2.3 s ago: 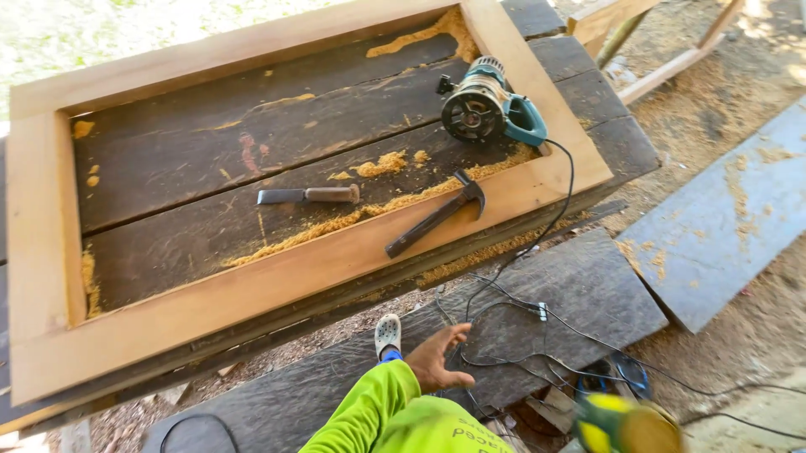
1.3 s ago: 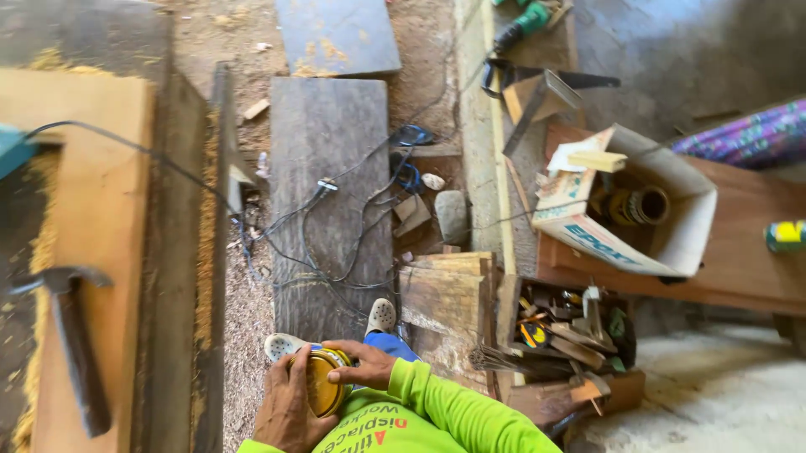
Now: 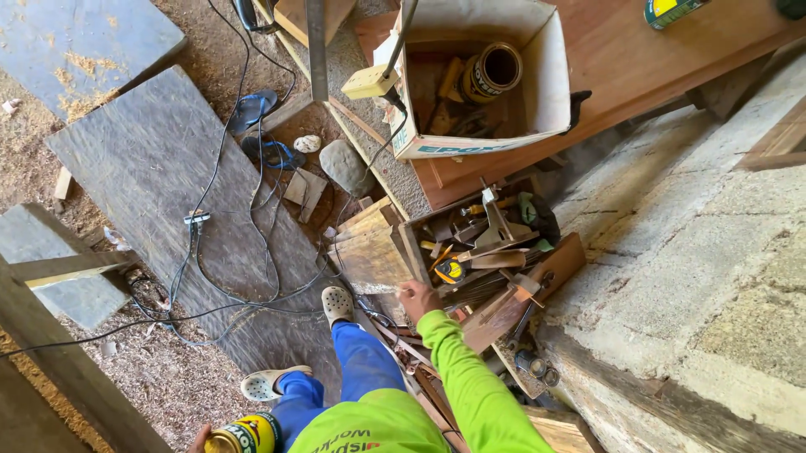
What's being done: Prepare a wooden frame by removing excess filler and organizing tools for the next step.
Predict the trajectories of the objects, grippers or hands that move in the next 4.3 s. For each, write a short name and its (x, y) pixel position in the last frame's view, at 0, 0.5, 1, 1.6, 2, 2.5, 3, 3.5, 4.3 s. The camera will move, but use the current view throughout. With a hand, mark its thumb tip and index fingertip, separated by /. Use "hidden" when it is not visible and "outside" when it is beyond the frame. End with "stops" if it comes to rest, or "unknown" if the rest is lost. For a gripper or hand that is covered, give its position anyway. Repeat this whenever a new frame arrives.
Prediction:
small yellow can with gold lid: hidden hidden (257, 415) (261, 427) outside outside outside outside outside
open green and yellow can with brush: (673, 10) (673, 10) (673, 10) (673, 10) (616, 104) (473, 189) (318, 281) (151, 380) outside
right hand: (403, 291)/(403, 284) (469, 280)/(472, 280) (516, 255)/(509, 260) (611, 201)/(583, 200) (691, 126)/(633, 106) (591, 197)/(553, 167) unknown

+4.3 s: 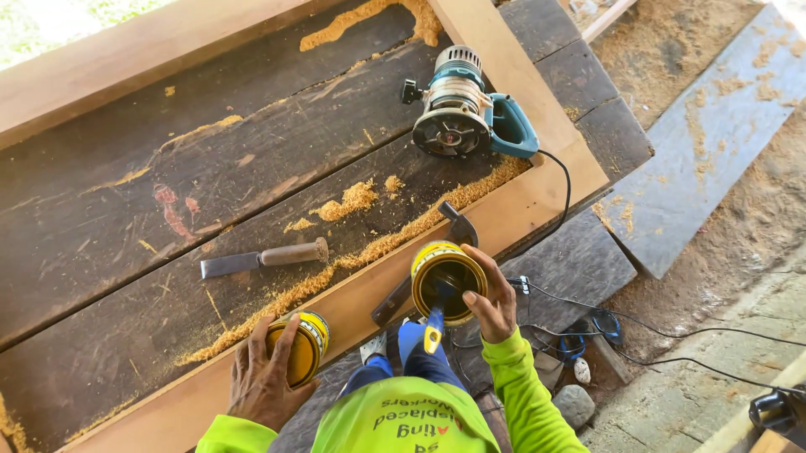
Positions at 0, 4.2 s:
small yellow can with gold lid: (297, 346) (317, 350)
open green and yellow can with brush: (447, 282) (429, 215)
left hand: (316, 388)/(298, 312) (341, 368)/(296, 316)
right hand: (468, 298)/(469, 250) (673, 422)/(724, 423)

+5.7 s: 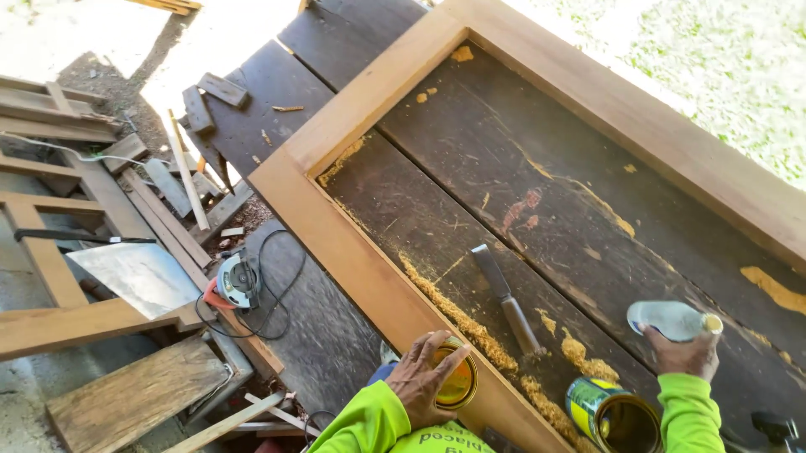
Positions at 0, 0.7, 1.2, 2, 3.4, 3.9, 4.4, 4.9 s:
small yellow can with gold lid: (451, 375) (400, 311) (408, 301) (406, 296) hidden hidden hidden hidden
clear glass bottle: (671, 321) (633, 386) (633, 386) (633, 386) (633, 386) hidden hidden hidden
left hand: (453, 419)/(467, 347) (399, 349)/(414, 276) (406, 339)/(422, 272) (414, 332)/(418, 283) outside outside outside outside
right hand: (643, 324)/(701, 321) (504, 357)/(521, 343) (454, 364)/(472, 344) outside outside outside outside outside

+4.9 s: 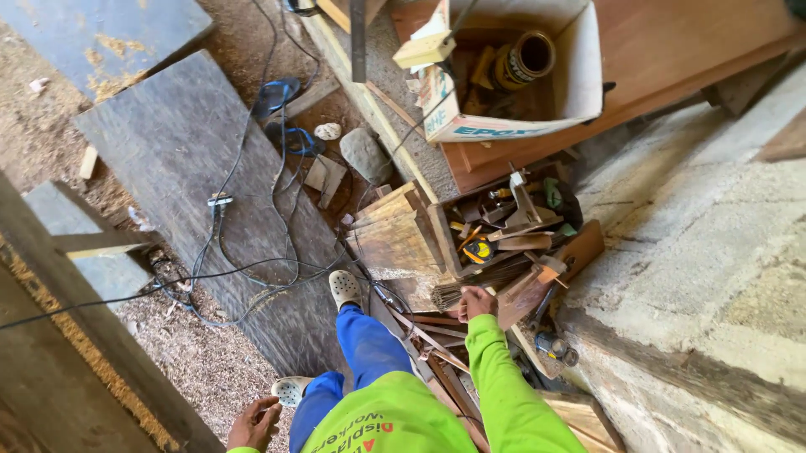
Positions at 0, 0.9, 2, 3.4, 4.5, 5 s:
flat dark metal scraper blade: hidden hidden hidden (537, 178) outside outside
left hand: (279, 401)/(279, 396) (277, 372)/(278, 369) (282, 363)/(281, 365) (258, 391)/(256, 386) outside outside
right hand: (462, 288)/(461, 289) (490, 227)/(522, 212) (517, 235)/(522, 243) (530, 181)/(540, 179) outside outside

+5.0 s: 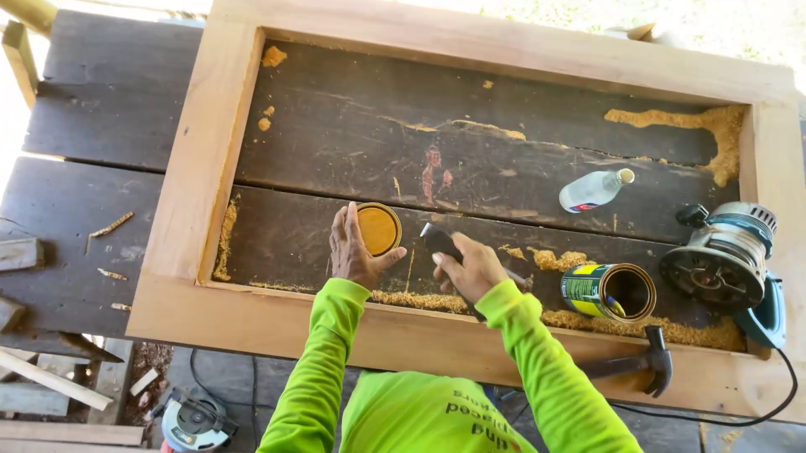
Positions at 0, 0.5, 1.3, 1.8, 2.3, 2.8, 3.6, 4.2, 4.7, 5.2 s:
flat dark metal scraper blade: (453, 262) (424, 224) (419, 215) (425, 219) (430, 220) (432, 225) (445, 256) (455, 270) (452, 255) (441, 263)
left hand: (402, 253)/(350, 205) (401, 254)/(363, 195) (405, 255)/(365, 193) (404, 253)/(365, 191) (404, 251)/(364, 190) (400, 256)/(366, 192) (400, 257)/(369, 189) stops
right hand: (438, 256)/(443, 256) (414, 228)/(425, 226) (411, 221)/(427, 222) (420, 227)/(438, 221) (420, 230)/(431, 202) (418, 233)/(442, 224) (414, 227)/(420, 231) (418, 225)/(432, 226) (421, 233)/(428, 234) (415, 232)/(422, 235)

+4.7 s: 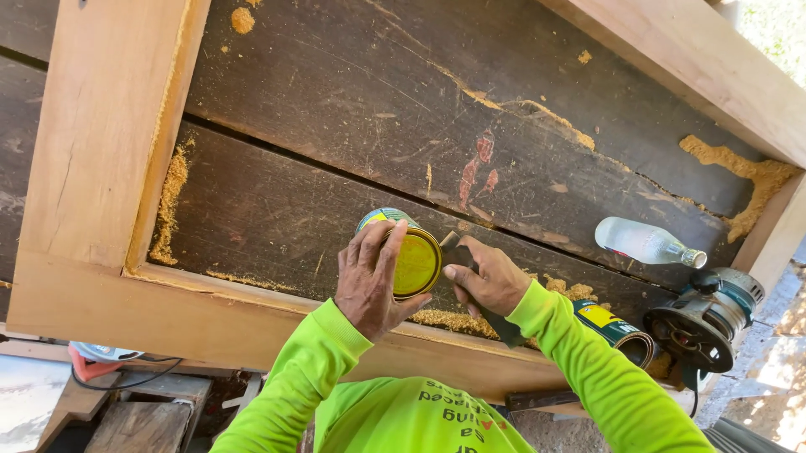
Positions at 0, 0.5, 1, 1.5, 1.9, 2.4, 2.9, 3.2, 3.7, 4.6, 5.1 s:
small yellow can with gold lid: (404, 255) (407, 258) (406, 259) (404, 263) (407, 264) (404, 267) (403, 273) (387, 281) (387, 281) (411, 289) (412, 287)
flat dark metal scraper blade: (485, 299) (474, 312) (482, 312) (474, 301) (474, 298) (482, 311) (485, 315) (504, 288) (498, 329) (507, 238) (520, 245)
wood-handled chisel: hidden (450, 249) (450, 249) (450, 249) (450, 249) (450, 249) (450, 249) (450, 249) (450, 249) (450, 249) (490, 280)
left hand: (423, 299)/(402, 223) (426, 299)/(398, 225) (424, 299)/(400, 226) (422, 304)/(397, 230) (424, 304)/(398, 230) (425, 306)/(393, 230) (419, 307)/(385, 233) (403, 308)/(399, 279) (447, 353)/(458, 338) (420, 304)/(393, 259) (432, 315)/(397, 247)
right hand: (448, 268)/(454, 267) (442, 270)/(448, 270) (447, 269)/(455, 266) (446, 271)/(448, 272) (449, 271)/(448, 272) (464, 273)/(461, 274) (488, 280)/(478, 260) (538, 266)/(530, 252) (517, 304)/(509, 285) (532, 254)/(522, 262) (468, 290)/(486, 261)

